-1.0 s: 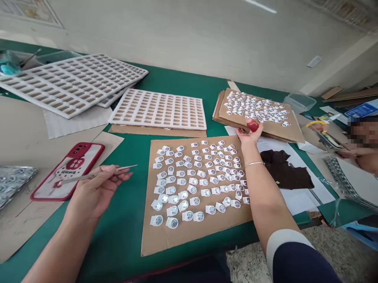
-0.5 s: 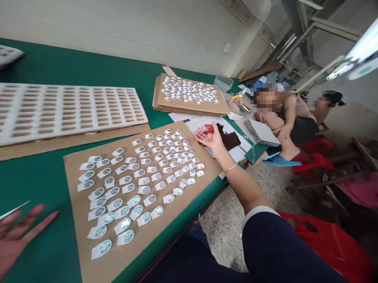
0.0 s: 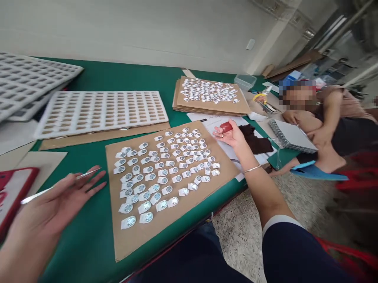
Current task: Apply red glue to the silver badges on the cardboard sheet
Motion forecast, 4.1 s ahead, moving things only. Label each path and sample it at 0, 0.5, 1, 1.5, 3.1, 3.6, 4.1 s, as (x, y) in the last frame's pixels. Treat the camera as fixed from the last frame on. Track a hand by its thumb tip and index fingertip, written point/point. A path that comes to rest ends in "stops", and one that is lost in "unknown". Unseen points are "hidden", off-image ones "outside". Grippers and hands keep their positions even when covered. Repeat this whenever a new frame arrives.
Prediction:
red glue squeeze bottle: (225, 127) (222, 131) (218, 132) (218, 131) (272, 139) (266, 130) (259, 126)
metal tweezers: (56, 191) (69, 184) (63, 186) (65, 181) hidden (221, 117) hidden
cardboard sheet with rows of silver badges: (168, 173) (170, 173) (166, 176) (166, 175) (167, 153) stops
right hand: (232, 118)/(224, 126) (223, 123)/(220, 126) (218, 124)/(215, 128) (218, 123)/(216, 127) (287, 134)/(276, 138) (274, 125)/(271, 128) (265, 122)/(261, 125)

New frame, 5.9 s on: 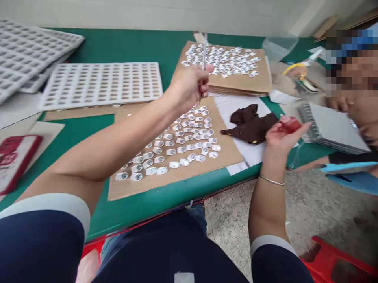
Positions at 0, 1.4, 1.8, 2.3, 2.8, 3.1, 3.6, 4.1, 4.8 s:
red glue squeeze bottle: (289, 124) (169, 108) (157, 130) (154, 135) (140, 152) (135, 156) stops
metal tweezers: (204, 59) (121, 212) (125, 214) (126, 211) (136, 216) stops
left hand: (206, 77)/(209, 75) (137, 193)/(138, 189) (137, 194)/(139, 192) (138, 189)/(138, 190) (144, 194)/(142, 196) (145, 194)/(143, 197) stops
right hand: (312, 122)/(291, 121) (167, 90)/(164, 106) (153, 120)/(154, 130) (148, 128)/(147, 131) (126, 157)/(137, 153) (121, 165)/(131, 159) (120, 170)/(131, 161) stops

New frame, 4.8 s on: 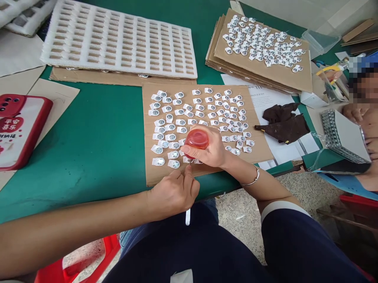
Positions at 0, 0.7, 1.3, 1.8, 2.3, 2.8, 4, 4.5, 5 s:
red glue squeeze bottle: (197, 141) (197, 139) (198, 139) (199, 136) (199, 136) (200, 135) (212, 150) (229, 167) (223, 164)
metal tweezers: (188, 202) (188, 202) (188, 201) (187, 200) (187, 200) (186, 200) (172, 168) (170, 167) (168, 167)
left hand: (193, 182)/(190, 181) (192, 182)/(190, 181) (193, 182)/(190, 181) (192, 181)/(190, 180) (191, 181)/(189, 181) (191, 179)/(190, 180) (182, 166)/(184, 169) unknown
right hand: (180, 152)/(188, 144) (181, 148)/(189, 142) (181, 148)/(190, 143) (183, 143)/(191, 140) (183, 143)/(191, 140) (185, 142)/(192, 137) (193, 162)/(201, 142) (222, 164)/(226, 156) (212, 162)/(219, 154)

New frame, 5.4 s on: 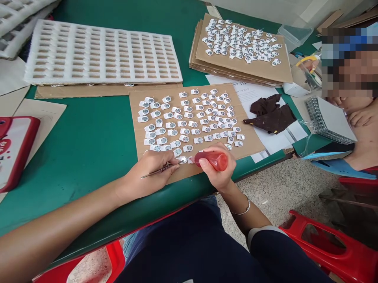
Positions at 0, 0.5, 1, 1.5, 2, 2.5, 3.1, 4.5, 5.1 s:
red glue squeeze bottle: (211, 160) (211, 161) (215, 162) (236, 155) (236, 152) (221, 154) (210, 156) stops
metal tweezers: (159, 171) (159, 169) (159, 167) (160, 161) (161, 165) (162, 171) stops
left hand: (177, 167)/(178, 168) (176, 166)/(177, 167) (176, 164)/(175, 165) (175, 161)/(172, 161) (178, 164)/(175, 163) (178, 167)/(177, 168) stops
right hand: (200, 160)/(206, 152) (201, 160)/(206, 153) (208, 160)/(211, 154) (242, 151)/(233, 147) (242, 150)/(233, 142) (219, 151)/(219, 147) (201, 153)/(207, 149) stops

